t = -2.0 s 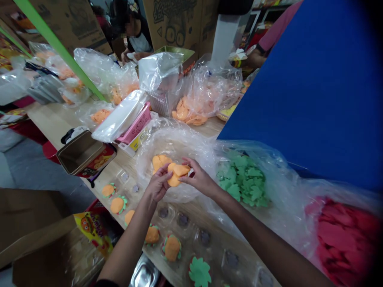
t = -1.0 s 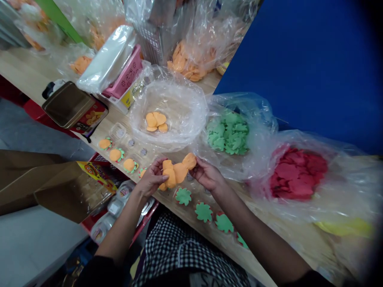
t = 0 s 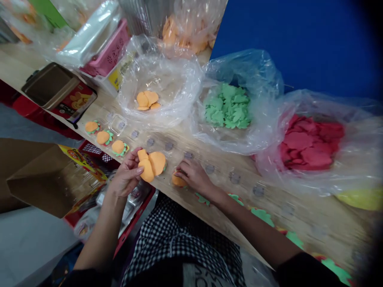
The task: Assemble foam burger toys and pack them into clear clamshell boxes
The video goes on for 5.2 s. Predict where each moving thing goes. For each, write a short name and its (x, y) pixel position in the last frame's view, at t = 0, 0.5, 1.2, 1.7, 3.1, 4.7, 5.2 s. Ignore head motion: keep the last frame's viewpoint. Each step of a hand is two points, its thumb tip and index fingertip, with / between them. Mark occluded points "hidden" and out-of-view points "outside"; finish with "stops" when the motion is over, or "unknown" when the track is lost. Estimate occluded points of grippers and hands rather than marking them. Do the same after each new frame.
bunch of orange foam buns: (151, 164) (186, 225) (184, 214) (196, 204) (224, 204) hidden hidden
orange foam top bun: hidden hidden (219, 185) (205, 188) stops
orange foam top bun: hidden hidden hidden hidden (239, 190) (230, 195) (230, 195)
left hand: (144, 170)/(142, 152) (183, 231)/(179, 202) (184, 221)/(179, 198) (194, 205)/(192, 190) (224, 204)/(223, 194) (163, 124)/(164, 126) (154, 109)/(158, 107)
right hand: (177, 173)/(178, 173) (199, 225)/(202, 221) (231, 211)/(230, 207) (202, 221)/(207, 207) (261, 225)/(252, 216) (263, 232)/(259, 222) unknown

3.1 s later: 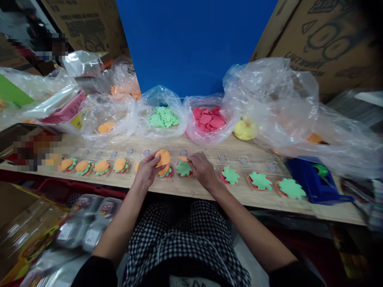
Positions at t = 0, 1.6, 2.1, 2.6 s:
bunch of orange foam buns: (106, 127) (106, 127) (112, 130) (118, 111)
orange foam top bun: (184, 159) (185, 170) stops
left hand: (161, 157)/(160, 153) (117, 134)/(118, 135) (113, 132)/(116, 130) (119, 111)/(116, 112)
right hand: (189, 162)/(185, 161) (203, 174)/(198, 169) unknown

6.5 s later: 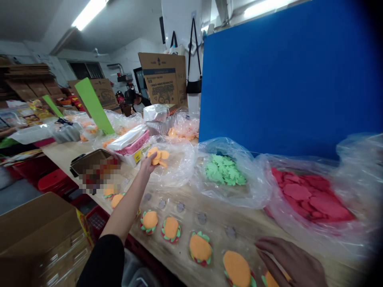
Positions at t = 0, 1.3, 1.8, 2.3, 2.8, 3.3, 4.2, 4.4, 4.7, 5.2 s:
bunch of orange foam buns: (158, 156) outside outside outside outside outside hidden hidden outside outside
left hand: (158, 153)/(155, 153) outside outside outside outside outside unknown

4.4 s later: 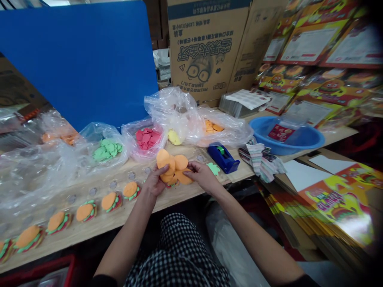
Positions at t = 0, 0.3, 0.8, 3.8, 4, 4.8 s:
bunch of orange foam buns: (171, 166) (171, 163) (156, 157) (19, 179) (19, 179) outside
orange foam top bun: (184, 177) (190, 175) (216, 157) hidden hidden hidden
clear plastic bun bag: (35, 175) (35, 175) (35, 175) (23, 186) (29, 184) outside
left hand: (169, 168)/(168, 159) (168, 165)/(168, 159) (152, 160)/(152, 154) unknown
right hand: (184, 173)/(182, 167) (192, 175)/(189, 168) (218, 159)/(214, 157) (49, 169)/(58, 155) (59, 162)/(57, 157) outside

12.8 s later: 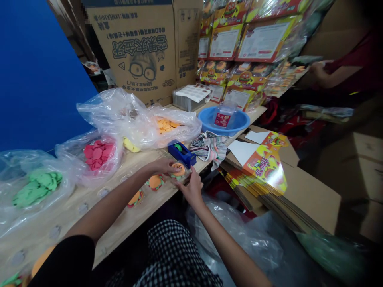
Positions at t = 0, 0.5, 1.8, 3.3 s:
orange foam top bun: (178, 169) (186, 172) outside outside
clear clamshell box with foam burger: (178, 171) (188, 176) outside outside
left hand: (181, 172)/(179, 172) (191, 179)/(187, 171) outside outside
right hand: (177, 182)/(191, 167) (202, 174)/(200, 179) outside outside

